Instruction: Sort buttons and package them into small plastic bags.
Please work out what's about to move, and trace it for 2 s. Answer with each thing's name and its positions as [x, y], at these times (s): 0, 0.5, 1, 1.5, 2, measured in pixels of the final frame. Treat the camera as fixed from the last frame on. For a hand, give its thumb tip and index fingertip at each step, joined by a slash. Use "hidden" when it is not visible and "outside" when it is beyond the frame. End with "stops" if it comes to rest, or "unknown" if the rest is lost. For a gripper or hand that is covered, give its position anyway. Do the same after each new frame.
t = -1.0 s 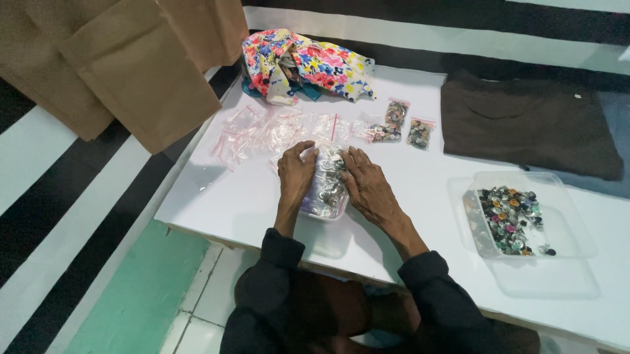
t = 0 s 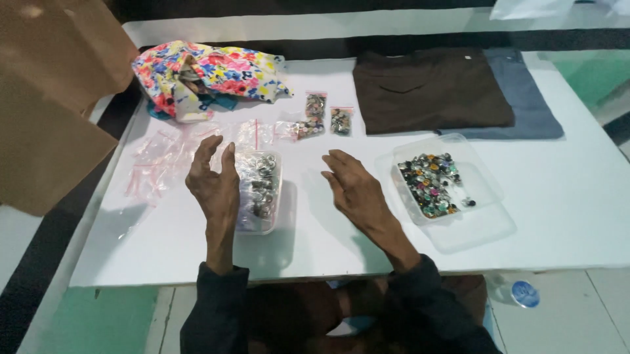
left hand: [232, 148]/[223, 140] [419, 178]/[429, 172] [408, 176]/[413, 177] [411, 183]/[418, 168] [432, 180]/[435, 164]
right hand: [324, 173]/[323, 157] [427, 185]/[423, 178] [455, 178]/[447, 176] [439, 182]/[431, 174] [452, 174]/[439, 156]

